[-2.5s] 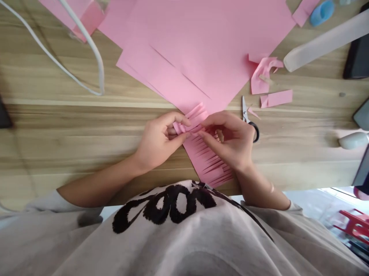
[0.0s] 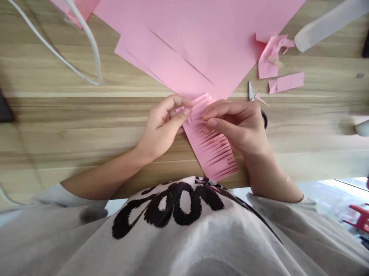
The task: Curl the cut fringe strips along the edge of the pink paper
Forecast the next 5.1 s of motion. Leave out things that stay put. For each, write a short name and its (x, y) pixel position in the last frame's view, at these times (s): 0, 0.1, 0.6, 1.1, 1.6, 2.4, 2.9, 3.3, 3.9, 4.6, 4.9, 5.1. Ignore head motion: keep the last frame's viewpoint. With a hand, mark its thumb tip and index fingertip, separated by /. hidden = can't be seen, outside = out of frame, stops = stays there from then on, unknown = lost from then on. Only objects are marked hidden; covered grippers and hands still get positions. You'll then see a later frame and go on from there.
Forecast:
left hand: (194, 107)/(192, 110) (195, 109)/(192, 109) (196, 125)/(194, 108) (194, 129)/(194, 108) (194, 126)/(196, 108) (196, 126)/(196, 111) (196, 129)/(196, 110) (194, 127)/(196, 111) stops
right hand: (204, 124)/(204, 123) (205, 122)/(203, 121) (202, 125)/(204, 119) (206, 119)/(203, 113) (205, 125)/(204, 116) (204, 124)/(204, 120) (205, 126)/(204, 123) (207, 124)/(204, 120) stops

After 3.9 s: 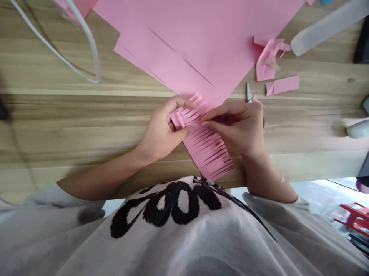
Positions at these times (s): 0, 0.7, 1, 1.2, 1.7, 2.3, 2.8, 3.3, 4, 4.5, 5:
left hand: (193, 126)/(195, 111) (193, 125)/(194, 110) (190, 125)/(194, 110) (191, 126)/(195, 111) (189, 126)/(195, 112) (190, 127)/(195, 113) (192, 128)/(198, 117) (191, 128)/(198, 114) (191, 129)/(199, 112) (193, 133)/(206, 118) (190, 130)/(202, 111)
right hand: (202, 124)/(204, 120) (202, 125)/(205, 120) (200, 128)/(203, 120) (200, 125)/(204, 121) (203, 125)/(204, 120) (202, 124)/(202, 123) (198, 128)/(203, 128) (204, 124)/(203, 124) (209, 122)/(204, 120) (199, 131)/(206, 132) (201, 127)/(201, 124)

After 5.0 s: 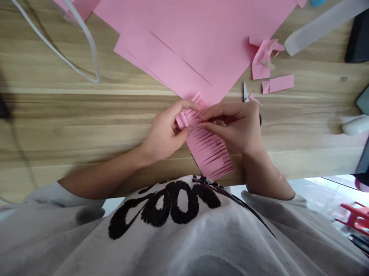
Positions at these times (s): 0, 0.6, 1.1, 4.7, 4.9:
left hand: (189, 128)/(200, 109) (188, 131)/(204, 115) (191, 130)/(200, 102) unknown

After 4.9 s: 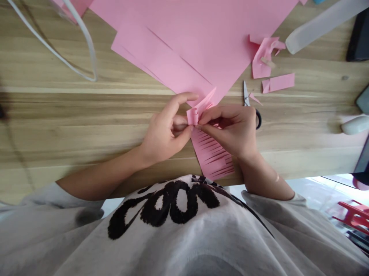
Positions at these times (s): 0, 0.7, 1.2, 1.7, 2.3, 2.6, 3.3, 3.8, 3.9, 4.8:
left hand: (193, 132)/(200, 100) (193, 135)/(204, 101) (192, 120)/(196, 106) (193, 123)/(191, 113) (194, 123)/(194, 106) (192, 124)/(193, 104) (188, 122)/(192, 100) (190, 122)/(188, 90) (190, 123)/(185, 87) (192, 123)/(185, 90)
right hand: (197, 125)/(199, 128) (191, 129)/(212, 129) (209, 106)/(216, 119) (210, 105)/(207, 113) (206, 116)/(205, 118) (206, 117)/(203, 116) (201, 121)/(200, 114) (198, 125)/(197, 120) (198, 125)/(196, 119) (195, 127)/(197, 115)

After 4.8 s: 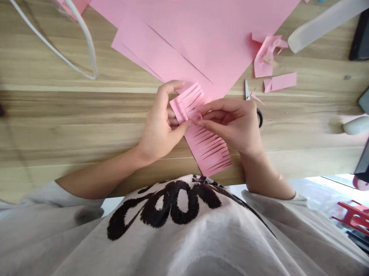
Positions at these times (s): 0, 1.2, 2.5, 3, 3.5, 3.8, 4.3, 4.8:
left hand: (193, 122)/(187, 89) (191, 124)/(190, 90) (188, 127)/(191, 93) (185, 127)/(191, 92) (187, 128)/(192, 94) (186, 128)/(191, 93) (187, 129)/(193, 97) (187, 128)/(193, 97)
right hand: (196, 126)/(198, 114) (201, 120)/(199, 113) (196, 126)/(205, 122) (205, 117)/(204, 113) (199, 123)/(205, 117) (201, 121)/(201, 116) (201, 121)/(202, 121) (203, 118)/(202, 116)

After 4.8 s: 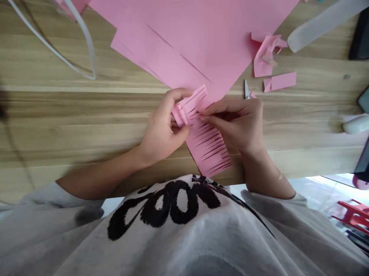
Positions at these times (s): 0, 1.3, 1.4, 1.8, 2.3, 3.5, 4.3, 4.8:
fringed pink paper strip: (201, 133) (201, 133) (200, 133) (203, 137) (200, 134) (205, 139) (204, 137) (203, 136)
left hand: (186, 128)/(192, 97) (185, 129)/(194, 96) (185, 128)/(193, 96) (191, 132)/(199, 101) (188, 128)/(193, 96) unknown
right hand: (203, 118)/(201, 116) (204, 120)/(204, 118) (205, 120)/(204, 117) (197, 128)/(211, 127) (197, 126)/(204, 121) (193, 131)/(206, 131) (199, 126)/(199, 128) (201, 125)/(199, 127)

